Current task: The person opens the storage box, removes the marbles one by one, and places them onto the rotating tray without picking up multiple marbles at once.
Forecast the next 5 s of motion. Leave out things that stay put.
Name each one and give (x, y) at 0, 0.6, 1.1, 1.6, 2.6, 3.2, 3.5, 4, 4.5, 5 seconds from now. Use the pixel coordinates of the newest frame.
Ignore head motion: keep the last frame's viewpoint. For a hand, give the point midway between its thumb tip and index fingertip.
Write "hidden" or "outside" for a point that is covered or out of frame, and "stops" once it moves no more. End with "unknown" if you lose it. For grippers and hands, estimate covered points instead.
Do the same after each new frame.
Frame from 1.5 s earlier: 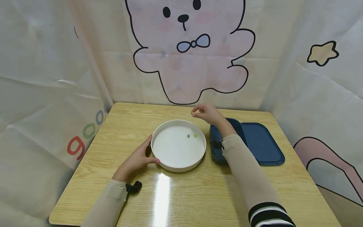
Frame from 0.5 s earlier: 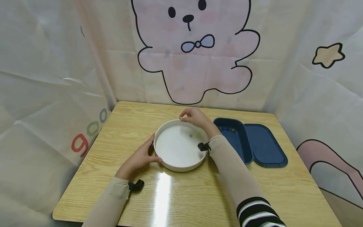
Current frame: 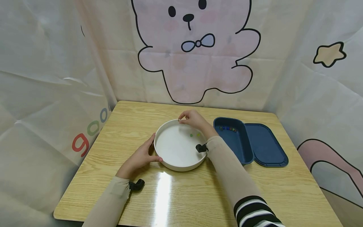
orange-brown glass marble: (179, 121) (179, 122) (180, 132) stops
right hand: (181, 121) (181, 122) (183, 116) (200, 113) (225, 116) (226, 123) (225, 125) (226, 128) (226, 130) (224, 130)

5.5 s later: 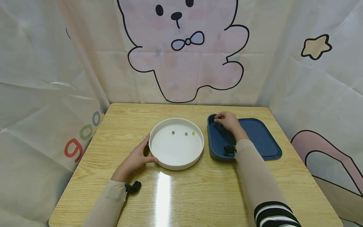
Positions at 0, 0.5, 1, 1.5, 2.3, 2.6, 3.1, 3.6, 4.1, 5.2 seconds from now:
brown-green glass marble: (215, 119) (211, 114) (205, 111) (186, 113) (170, 119) (170, 120) (174, 133) stops
right hand: (217, 119) (214, 114) (207, 110) (192, 112) (178, 119) (177, 119) (179, 116) (192, 112) (206, 110) (216, 121)

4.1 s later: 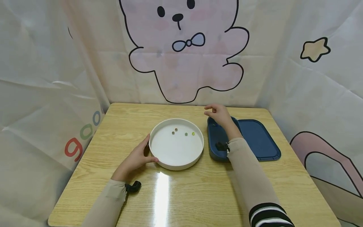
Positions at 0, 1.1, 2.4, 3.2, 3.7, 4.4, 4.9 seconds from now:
pale green glass marble: hidden hidden (213, 125) (210, 114) (201, 111) (179, 112) (173, 117)
right hand: (206, 111) (216, 121) (215, 123) (211, 114) (203, 112) (183, 113) (176, 117)

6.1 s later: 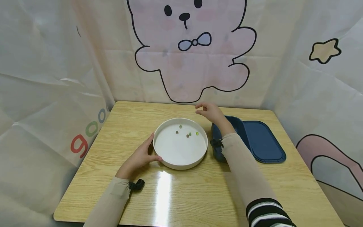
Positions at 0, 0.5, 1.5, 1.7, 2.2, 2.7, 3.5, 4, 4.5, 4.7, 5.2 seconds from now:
blue glass marble: hidden hidden hidden hidden (220, 125) (220, 118) (210, 114) (195, 117) (186, 116) (183, 119) (190, 129)
right hand: (197, 110) (215, 112) (224, 124) (224, 126) (222, 125) (222, 117) (210, 114) (195, 118) (185, 117) stops

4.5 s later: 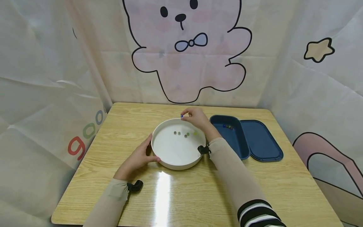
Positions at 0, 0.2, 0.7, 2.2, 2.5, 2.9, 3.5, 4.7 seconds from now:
blue glass marble: (182, 116) (179, 119) (185, 130) stops
right hand: (183, 117) (181, 119) (181, 118) (227, 106) (230, 110) (232, 113) (231, 121) (234, 129)

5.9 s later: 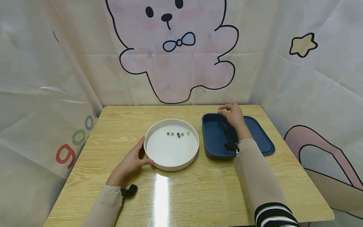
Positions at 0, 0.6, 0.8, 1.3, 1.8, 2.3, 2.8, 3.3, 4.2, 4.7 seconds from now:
yellow glass marble: (219, 110) (203, 108) (196, 107) (179, 113) (167, 121) (159, 134) stops
right hand: (222, 110) (206, 108) (199, 109) (182, 114) (170, 122) (164, 125) (173, 115) (197, 105) (223, 108) (226, 114)

